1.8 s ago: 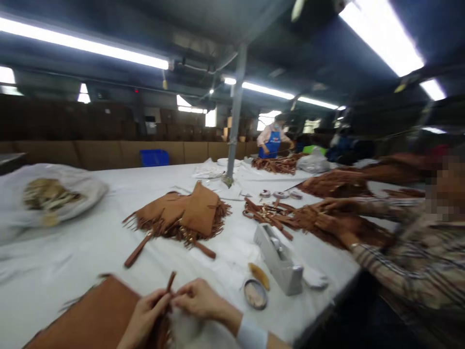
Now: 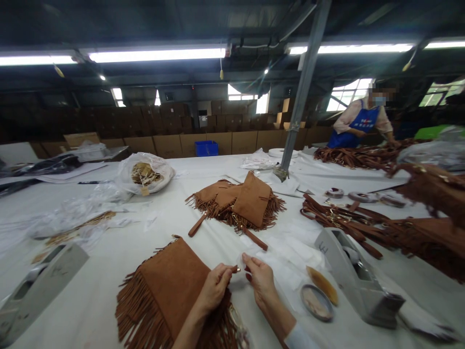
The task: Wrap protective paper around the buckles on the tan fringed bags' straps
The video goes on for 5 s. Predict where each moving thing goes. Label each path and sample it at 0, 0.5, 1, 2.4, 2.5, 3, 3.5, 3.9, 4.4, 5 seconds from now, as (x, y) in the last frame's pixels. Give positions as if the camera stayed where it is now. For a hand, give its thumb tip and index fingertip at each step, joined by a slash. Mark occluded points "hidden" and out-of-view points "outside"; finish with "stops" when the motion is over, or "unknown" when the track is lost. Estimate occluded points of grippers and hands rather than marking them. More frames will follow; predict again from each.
white protective paper: (243, 264) (242, 263) (241, 262) (237, 257) (240, 255) (236, 256) (234, 254) (231, 266) (231, 280) (231, 274)
left hand: (232, 269)/(239, 271) (234, 270)/(238, 274) (233, 272)/(235, 270) (230, 271)/(228, 264) (230, 275)/(229, 261) (229, 274)/(226, 286) (221, 282)/(218, 263) (221, 280)/(225, 271) (223, 288)/(225, 288) (225, 285)/(225, 283)
right hand: (243, 253)/(244, 262) (242, 255)/(243, 265) (240, 257)/(239, 272) (229, 262)/(230, 271) (231, 260)/(230, 269) (229, 265)/(230, 273) (226, 263)/(227, 274) (223, 282)/(223, 289) (230, 269)/(232, 276) (228, 282)/(228, 278)

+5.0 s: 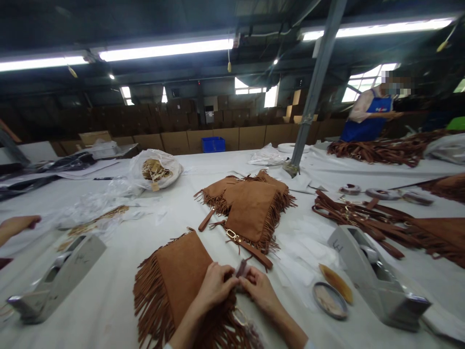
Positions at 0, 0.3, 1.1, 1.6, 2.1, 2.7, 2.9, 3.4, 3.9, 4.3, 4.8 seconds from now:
tan fringed bag: (182, 276) (183, 277) (183, 276) (184, 275) (183, 275) (183, 276) (184, 276) (183, 277) (180, 271) (181, 266) (179, 270)
white protective paper: (241, 269) (242, 271) (245, 276) (245, 276) (245, 275) (245, 275) (247, 276) (245, 278) (243, 285) (242, 283) (240, 283)
left hand: (235, 280)/(235, 279) (235, 279)/(233, 291) (234, 278)/(234, 284) (237, 279)/(236, 282) (237, 278)/(237, 283) (233, 282)/(240, 283) (236, 281)/(241, 287) (237, 282)/(237, 289) (235, 290)/(235, 293) stops
right hand: (238, 278)/(238, 274) (238, 277)/(238, 272) (240, 274)/(244, 280) (241, 275)/(244, 282) (243, 275)/(245, 281) (242, 272)/(244, 276) (241, 273)/(244, 278) (244, 273)/(245, 276) (400, 272)/(391, 275) (409, 289)/(408, 301) outside

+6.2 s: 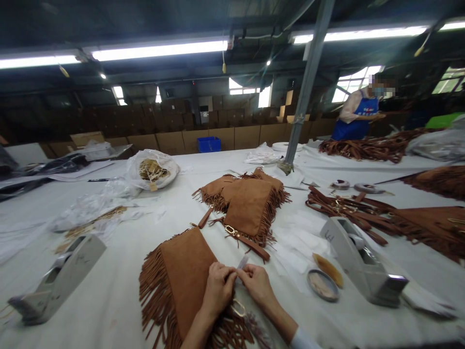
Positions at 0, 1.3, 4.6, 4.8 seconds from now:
tan fringed bag: (186, 274) (188, 275) (151, 214) (151, 214)
tan fringed bag: (249, 206) (249, 206) (222, 255) (220, 251)
white protective paper: (242, 264) (239, 265) (152, 242) (152, 242)
left hand: (234, 272)/(237, 274) (231, 272)/(235, 273) (254, 299)/(256, 295) (256, 283)/(260, 285)
right hand: (237, 268)/(243, 280) (235, 267)/(236, 269) (326, 291)/(319, 286) (323, 289)/(320, 294)

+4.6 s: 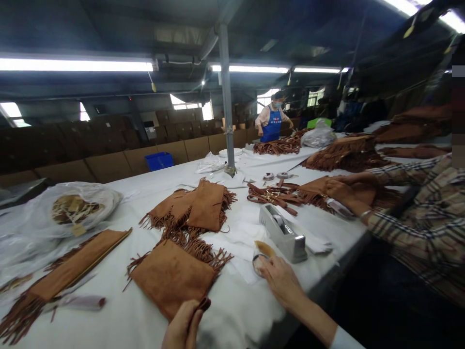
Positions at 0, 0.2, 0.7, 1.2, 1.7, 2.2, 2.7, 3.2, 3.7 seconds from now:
tan fringed bag: (176, 275) (174, 272) (160, 283) (154, 290) (147, 298) (146, 300) (146, 300) (147, 297) (147, 293)
white protective paper: hidden hidden (236, 248) (232, 252) (200, 323) (207, 308) (207, 306) (197, 307) (218, 251)
left hand: (202, 307)/(207, 301) (207, 288)/(212, 289) (188, 295)/(194, 288) unknown
right hand: (261, 266)/(258, 265) (260, 265)/(260, 270) (246, 250)/(241, 255) (229, 248)/(237, 254) (197, 318)/(202, 329) (206, 294)/(212, 300) (206, 292)/(212, 296) (198, 300)/(202, 310) (206, 259)/(209, 263)

